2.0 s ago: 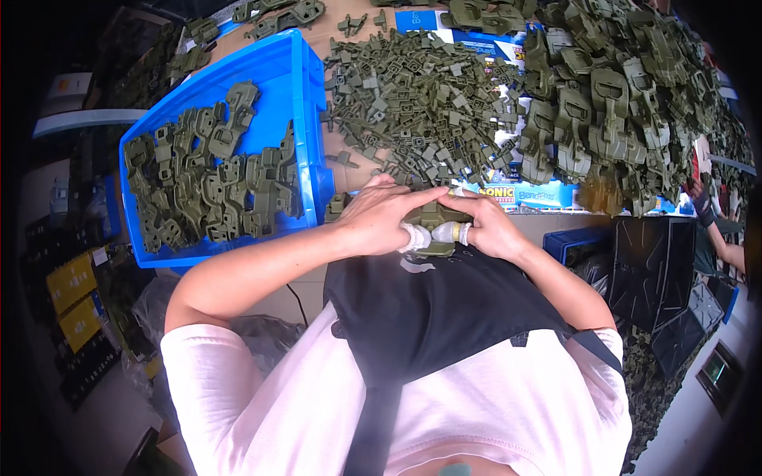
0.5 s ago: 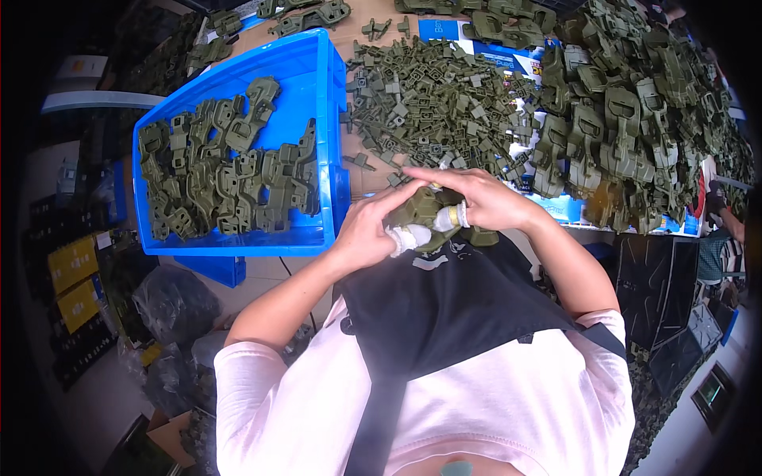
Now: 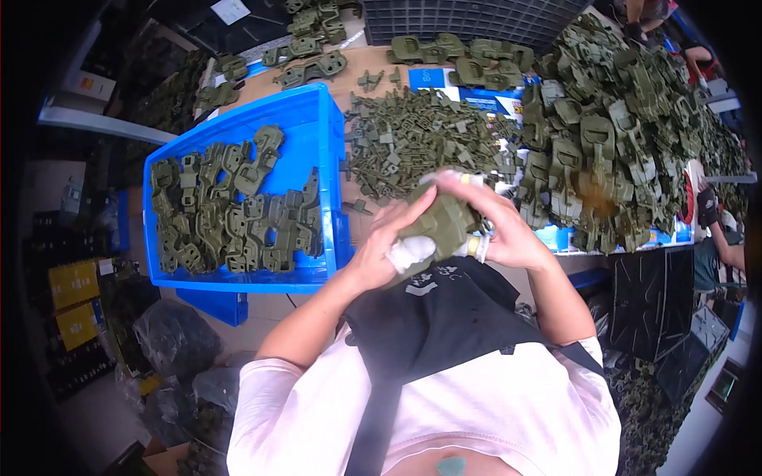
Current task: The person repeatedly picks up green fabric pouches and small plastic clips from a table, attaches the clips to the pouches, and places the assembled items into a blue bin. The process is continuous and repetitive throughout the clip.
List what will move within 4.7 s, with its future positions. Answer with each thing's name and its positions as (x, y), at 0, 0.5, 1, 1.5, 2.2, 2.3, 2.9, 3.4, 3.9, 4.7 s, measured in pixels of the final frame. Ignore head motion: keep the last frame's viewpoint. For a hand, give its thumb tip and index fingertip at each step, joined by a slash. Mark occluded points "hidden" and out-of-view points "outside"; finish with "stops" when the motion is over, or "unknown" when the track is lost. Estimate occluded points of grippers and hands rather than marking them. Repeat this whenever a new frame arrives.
green plastic toy car body: (438, 226) (441, 223) (520, 41) (524, 59) stops
green plastic body half shell: hidden hidden hidden hidden (313, 137) (344, 167) (333, 188) (369, 210) (394, 232) (374, 205)
green plastic body half shell: hidden hidden hidden hidden (342, 138) (373, 163) (409, 161) (387, 167) stops
left hand: (430, 250)/(425, 186) (400, 264)/(392, 193) (485, 53)/(498, 28) (305, 119)/(284, 91) (353, 228)/(288, 165) (362, 236)/(294, 174) (356, 225)/(305, 185) (357, 189)/(368, 178) (409, 239)/(415, 203) (363, 180)/(385, 185)
right hand: (452, 240)/(450, 169) (483, 252)/(489, 193) (590, 157)/(617, 132) (489, 213)/(480, 188) (321, 192)/(367, 117) (352, 207)/(378, 137) (422, 215)/(425, 164) (468, 164)/(476, 158) (454, 216)/(436, 200) (504, 192)/(502, 177)

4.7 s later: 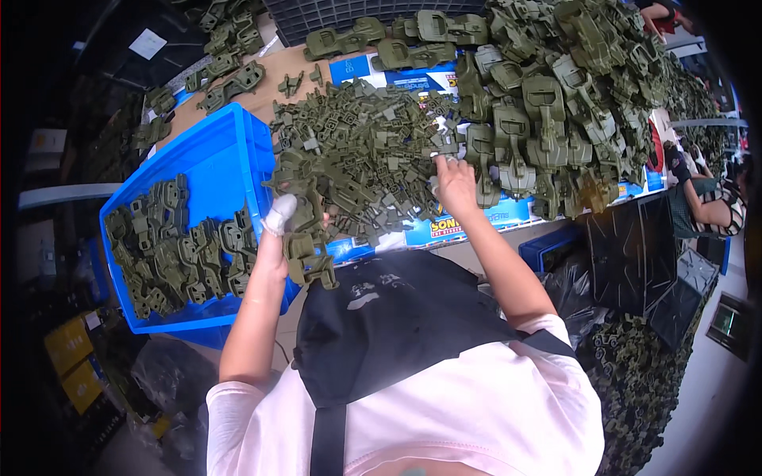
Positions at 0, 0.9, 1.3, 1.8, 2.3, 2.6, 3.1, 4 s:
green plastic body half shell: (304, 220) (351, 250) (355, 257) (344, 243) (326, 215) (316, 233) (280, 225) (332, 209)
green plastic body half shell: (339, 184) (339, 184) (339, 184) (339, 184) (329, 180) (323, 178) (313, 174) (326, 198)
left hand: (285, 199)/(312, 196) (348, 213)/(358, 215) (357, 214)/(367, 219) (333, 211)/(356, 218) (301, 195)/(330, 194) (290, 195)/(317, 188) (253, 216)/(277, 198) (292, 214)/(242, 177)
right hand: (446, 173)/(440, 157) (414, 274)/(377, 268) (412, 276)/(375, 275) (394, 259)/(379, 248) (447, 178)/(447, 174) (439, 182)/(430, 168) (355, 200)/(345, 167) (379, 233)/(378, 186)

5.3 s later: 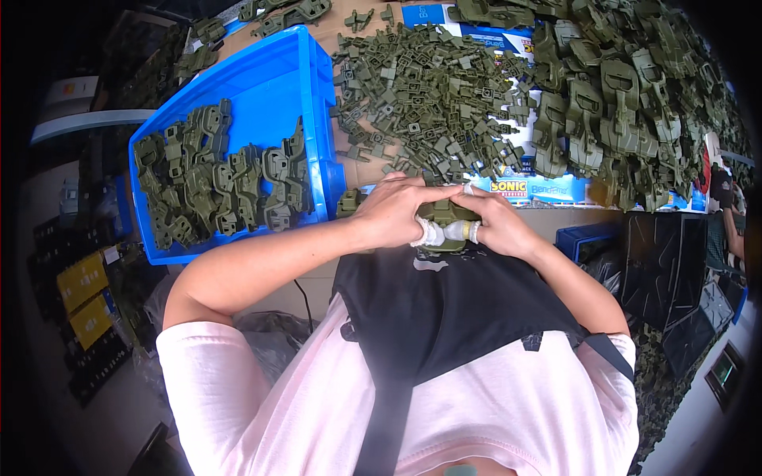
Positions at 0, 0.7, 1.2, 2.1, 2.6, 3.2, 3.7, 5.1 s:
green plastic body half shell: (431, 221) (413, 194) (409, 197) (539, 169) (677, 136) hidden hidden hidden
green plastic body half shell: (433, 214) (411, 183) (403, 186) (635, 191) hidden hidden hidden hidden
green plastic body half shell: (242, 188) (242, 188) (242, 188) hidden hidden hidden (227, 193) (351, 119)
green plastic body half shell: hidden (245, 184) (245, 184) hidden hidden hidden (255, 166) (418, 111)
left hand: (425, 227)/(460, 188) (402, 228)/(401, 161) (399, 223)/(400, 164) (484, 207)/(464, 73) (628, 161)/(612, 34) (391, 171)/(352, 129) (263, 187)/(234, 168) (365, 173)/(319, 118)
right hand: (467, 227)/(448, 197) (439, 212)/(433, 155) (422, 221)/(392, 157) (565, 217)/(600, 155) (689, 194)/(705, 164) unknown

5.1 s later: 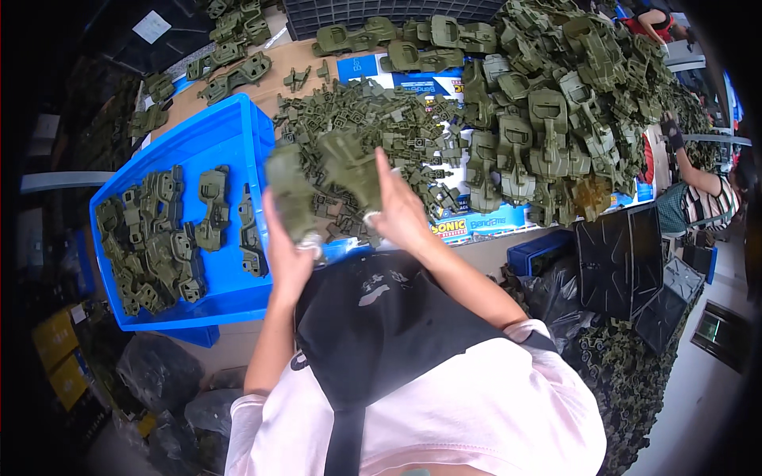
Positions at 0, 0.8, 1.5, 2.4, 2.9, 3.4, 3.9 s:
green plastic body half shell: (293, 196) (335, 223) (345, 245) (335, 223) (356, 240) (347, 233) (311, 196)
green plastic body half shell: (354, 173) (347, 170) (340, 166) (340, 166) (340, 166) (340, 166) (369, 166)
left hand: (311, 238)/(264, 191) (338, 205)/(334, 172) (366, 252)/(361, 201) (329, 200)/(330, 183) (359, 200)/(359, 190) (348, 202)/(346, 192) (320, 193)/(300, 166)
right hand: (370, 216)/(386, 148) (408, 197)/(394, 176) (408, 216)/(381, 205) (433, 172)/(429, 159) (402, 266)/(390, 262) (385, 265)/(367, 253) (381, 218)/(386, 165)

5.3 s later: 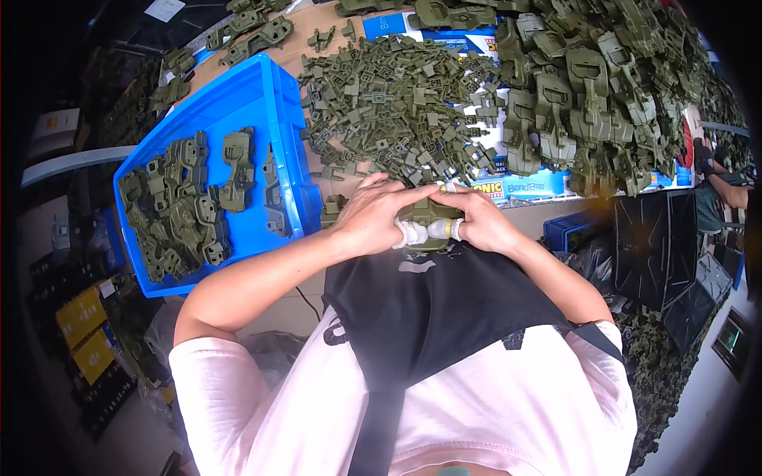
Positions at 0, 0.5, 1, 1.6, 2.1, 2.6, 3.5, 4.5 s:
green plastic body half shell: (423, 223) (420, 226) (413, 205) (393, 207) (420, 156) (519, 173) hidden hidden
green plastic body half shell: (425, 213) (421, 217) (415, 195) (393, 199) (428, 146) (524, 169) hidden hidden
left hand: (414, 234)/(431, 186) (408, 236)/(436, 187) (391, 218)/(405, 132) (373, 238)/(382, 179) (402, 202)/(348, 116) (437, 203)/(418, 77) (543, 129)/(540, 79) (262, 194)/(230, 159)
right hand: (449, 227)/(429, 195) (442, 229)/(426, 200) (449, 212)/(437, 175) (407, 228)/(379, 169) (445, 163)/(444, 90) (531, 205)/(573, 145) unknown

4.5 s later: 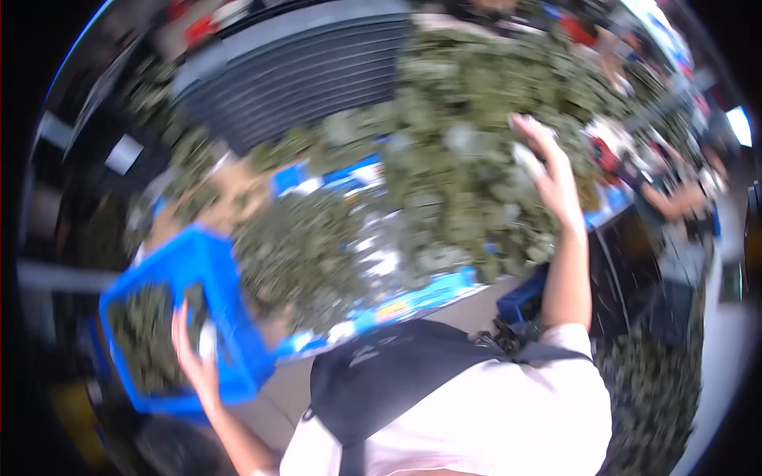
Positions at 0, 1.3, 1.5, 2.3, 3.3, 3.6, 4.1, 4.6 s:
green plastic body half shell: hidden (195, 275) (242, 290) (277, 317) (295, 334) (301, 340) (269, 298) (303, 321)
green plastic body half shell: hidden (196, 276) (248, 292) (303, 259) stops
left hand: (209, 331)/(186, 305) (206, 325)/(150, 289) (262, 330)/(221, 289) (255, 308)/(277, 288) (296, 329)/(306, 301) (304, 344)/(310, 313) (250, 283)/(278, 287) (286, 304)/(305, 301)
right hand: (516, 156)/(519, 122) (222, 310)/(229, 271) (272, 326)/(273, 284) (400, 273)/(392, 261) (342, 316)/(321, 305) (338, 319)/(323, 311) (381, 261)/(380, 252) (333, 352)/(326, 341)

